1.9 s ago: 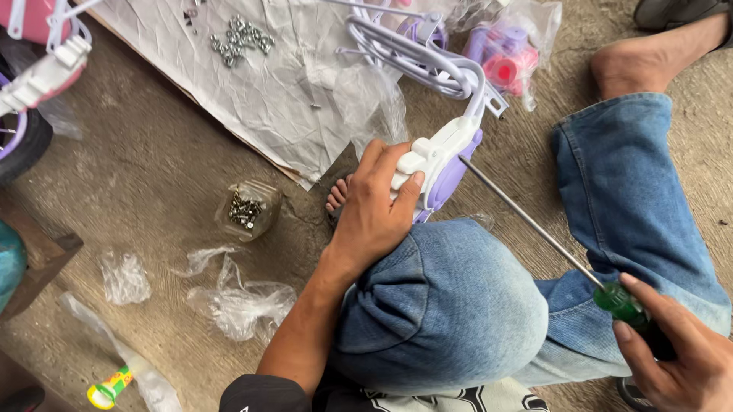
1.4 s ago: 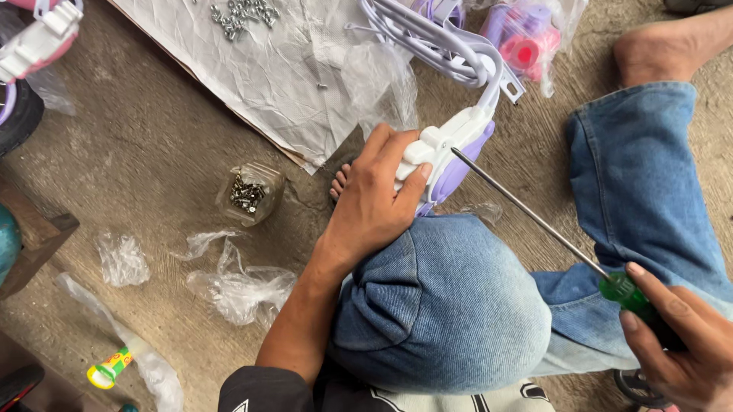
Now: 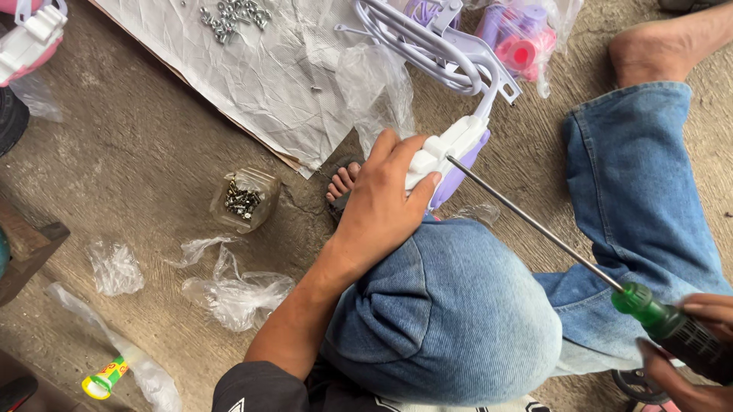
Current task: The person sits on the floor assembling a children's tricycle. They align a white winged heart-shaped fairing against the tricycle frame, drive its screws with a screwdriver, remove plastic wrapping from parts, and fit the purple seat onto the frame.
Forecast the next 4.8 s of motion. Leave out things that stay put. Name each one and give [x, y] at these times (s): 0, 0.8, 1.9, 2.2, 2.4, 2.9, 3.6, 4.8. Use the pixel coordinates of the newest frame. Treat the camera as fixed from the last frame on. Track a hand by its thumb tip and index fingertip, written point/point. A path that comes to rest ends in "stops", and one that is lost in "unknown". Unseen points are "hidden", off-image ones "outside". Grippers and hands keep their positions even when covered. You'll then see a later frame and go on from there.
green-handled screwdriver: [597, 271] [611, 264] [600, 266] [584, 269] [598, 271] [595, 271] [599, 276] [553, 258]
left hand: [438, 179]/[428, 136] [434, 179]/[425, 143] [431, 180]/[424, 144] [430, 181]/[422, 144] [431, 180]/[423, 144] [432, 179]/[423, 143] [432, 179]/[426, 145] [417, 176]/[412, 146]
right hand: [645, 344]/[676, 312] [687, 345]/[692, 315] [684, 337]/[684, 306] [684, 344]/[661, 314] [689, 348]/[684, 309] [698, 330]/[681, 310] [691, 348]/[690, 322] [618, 333]/[661, 300]

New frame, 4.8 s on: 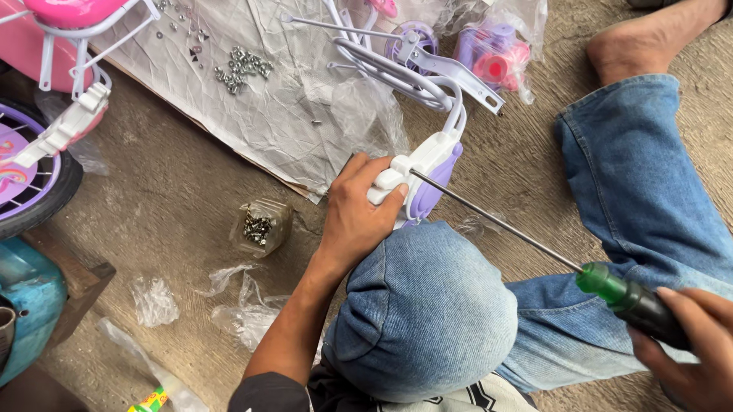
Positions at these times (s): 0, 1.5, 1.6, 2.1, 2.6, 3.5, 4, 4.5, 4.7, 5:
green-handled screwdriver: [558, 257] [585, 269] [577, 270] [590, 268] [575, 267] [562, 260] [565, 262] [577, 264] [571, 266] [586, 259]
right hand: [637, 330]/[673, 291] [662, 345]/[676, 308] [654, 339]/[675, 296] [667, 339]/[689, 302] [675, 326]/[665, 306] [654, 344]/[669, 292] [649, 326]/[673, 291] [656, 327]/[685, 293] [657, 324]/[656, 288] [667, 324]/[690, 276]

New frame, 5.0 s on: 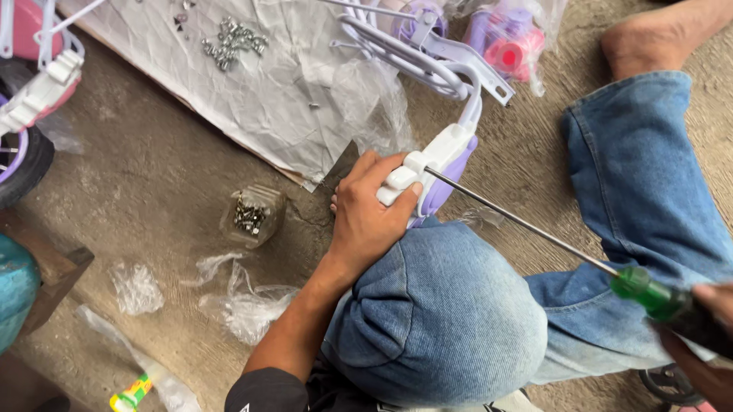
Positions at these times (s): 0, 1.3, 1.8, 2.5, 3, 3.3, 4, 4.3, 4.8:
green-handled screwdriver: [585, 257] [586, 264] [593, 256] [544, 233] [538, 252] [542, 255] [538, 255] [548, 262] [545, 267]
white winged heart fairing with lavender rack frame: [447, 149] [444, 149] [436, 155] [401, 139] [400, 129] [399, 134] [396, 137] [399, 138] [410, 142]
left hand: [415, 186]/[408, 155] [415, 185]/[410, 153] [416, 191]/[394, 125] [394, 161]/[369, 114] [383, 146]/[359, 105] [384, 154]/[358, 112] [383, 156]/[362, 119] [388, 157]/[368, 118] [405, 163]/[386, 125]
right hand: [661, 324]/[688, 278] [670, 342]/[658, 301] [670, 336]/[657, 289] [609, 296]/[598, 261] [609, 336]/[616, 285] [617, 338]/[623, 285] [609, 334]/[620, 287] [610, 339]/[648, 288] [607, 341]/[648, 294]

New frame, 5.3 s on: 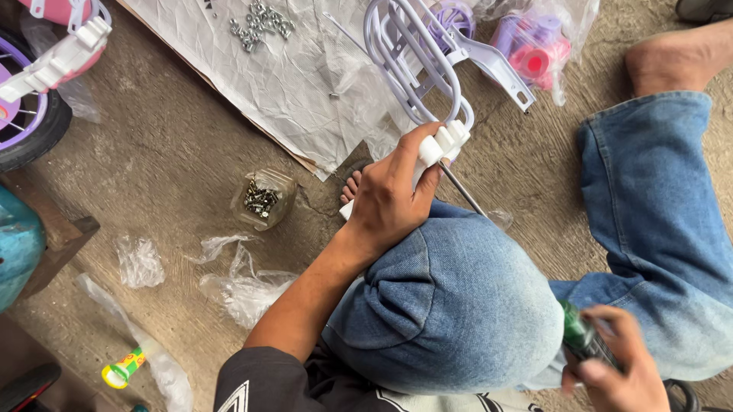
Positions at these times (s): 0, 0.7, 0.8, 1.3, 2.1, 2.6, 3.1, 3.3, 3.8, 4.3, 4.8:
green-handled screwdriver: [576, 328] [536, 271] [530, 266] [528, 266] [529, 275] [529, 276] [530, 275] [523, 279] [527, 279] [534, 281] [535, 279]
right hand: [608, 357]/[594, 316] [592, 342]/[593, 316] [605, 336]/[579, 313] [594, 335]/[577, 315] [563, 345]/[608, 323] [557, 344]/[602, 319] [567, 348]/[607, 321] [581, 349]/[577, 323] [586, 351]/[578, 324] [567, 360]/[594, 324] [577, 354]/[604, 323]

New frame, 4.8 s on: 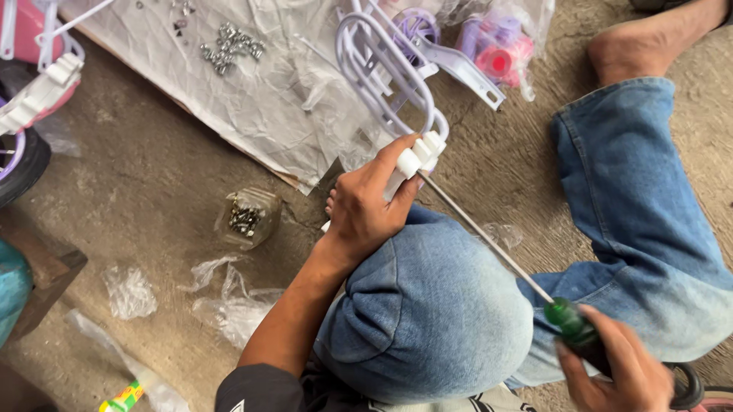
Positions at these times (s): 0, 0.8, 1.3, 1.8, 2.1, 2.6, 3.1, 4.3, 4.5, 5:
white winged heart fairing with lavender rack frame: [425, 151] [422, 150] [421, 154] [418, 150] [418, 150] [416, 150] [416, 151] [404, 161] stops
left hand: [419, 177]/[412, 135] [416, 175]/[409, 134] [414, 177]/[408, 135] [411, 174]/[403, 133] [412, 171]/[399, 133] [408, 173]/[398, 134] [410, 173]/[398, 133] [386, 168]/[382, 137] stops
right hand: [569, 345]/[593, 311] [594, 345]/[569, 316] [589, 371]/[573, 322] [578, 355]/[576, 316] [577, 357]/[600, 312] [603, 359]/[601, 310] [597, 362]/[588, 311] [575, 336]/[575, 296] [563, 329]/[566, 291] [559, 328]/[563, 288]

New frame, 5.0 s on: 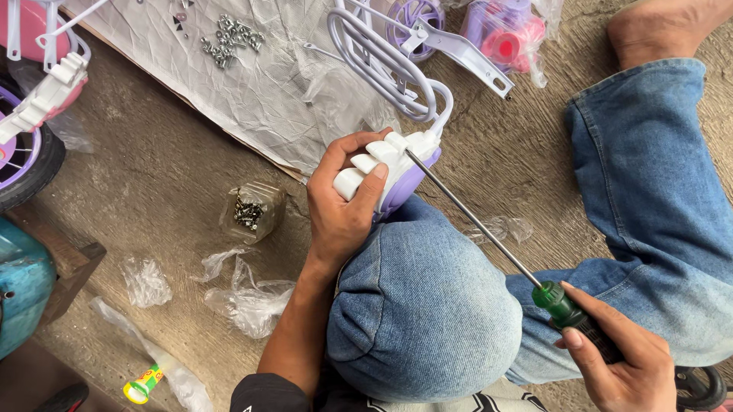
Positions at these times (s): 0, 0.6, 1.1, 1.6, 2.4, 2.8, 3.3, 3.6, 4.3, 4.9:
green-handled screwdriver: [517, 263] [517, 261] [522, 264] [537, 263] [548, 258] [553, 262] [641, 246] [579, 136] [473, 76] [494, 112]
white winged heart fairing with lavender rack frame: [399, 158] [399, 159] [402, 167] [410, 165] [407, 167] [410, 166] [421, 168] [431, 153] [465, 174] [465, 174]
left hand: [381, 167]/[376, 137] [379, 169]/[375, 138] [381, 180]/[381, 146] [384, 181]/[382, 147] [382, 184]/[379, 150] [384, 183]/[380, 148] [418, 189]/[418, 153] [461, 198]/[473, 162] outside outside
right hand: [564, 330]/[570, 289] [558, 330]/[579, 291] [573, 341]/[588, 306] [594, 335]/[615, 307] [609, 338]/[614, 303] [616, 333]/[642, 309] [721, 295]/[679, 267] [609, 217]/[602, 195] [519, 131]/[525, 107] [551, 152]/[554, 126]

